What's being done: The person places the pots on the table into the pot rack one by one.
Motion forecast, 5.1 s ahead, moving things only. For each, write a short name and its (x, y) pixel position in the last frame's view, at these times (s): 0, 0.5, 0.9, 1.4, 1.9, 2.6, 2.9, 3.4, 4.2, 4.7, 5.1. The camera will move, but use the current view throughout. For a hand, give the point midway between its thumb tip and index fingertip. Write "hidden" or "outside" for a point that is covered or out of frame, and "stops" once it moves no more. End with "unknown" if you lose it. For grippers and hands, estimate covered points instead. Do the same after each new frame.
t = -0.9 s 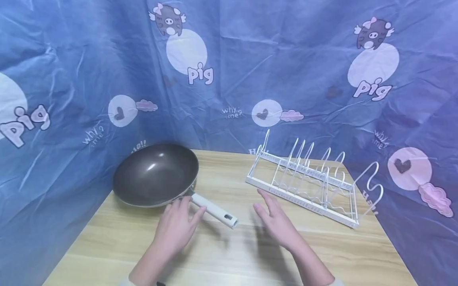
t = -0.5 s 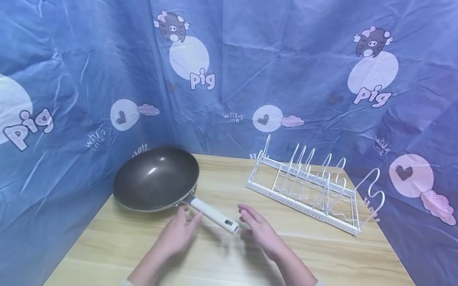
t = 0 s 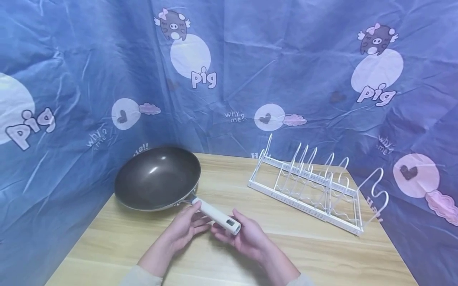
white wok with black interior: (159, 180) (159, 179) (158, 180) (164, 178) (170, 172) (178, 166) (186, 163) (201, 154) (216, 150) (221, 149) (229, 140)
left hand: (206, 205) (204, 205) (201, 208) (204, 210) (211, 210) (216, 213) (219, 214) (224, 210) (237, 215) (240, 213) (241, 211)
right hand: (230, 215) (220, 220) (215, 224) (215, 230) (219, 236) (220, 244) (220, 246) (220, 248) (225, 251) (227, 249) (229, 243)

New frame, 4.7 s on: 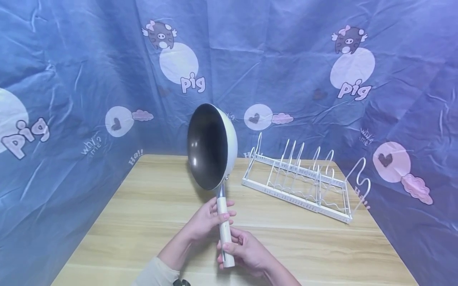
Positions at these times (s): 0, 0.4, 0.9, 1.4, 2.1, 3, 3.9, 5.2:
white wok with black interior: (213, 148) (219, 139) (229, 133) (240, 127) (260, 121) (276, 128) (270, 143) (273, 147)
left hand: (233, 208) (235, 206) (240, 202) (244, 198) (251, 199) stops
right hand: (222, 242) (225, 237) (228, 233) (231, 229) (231, 227) (227, 222) (223, 220) (230, 215)

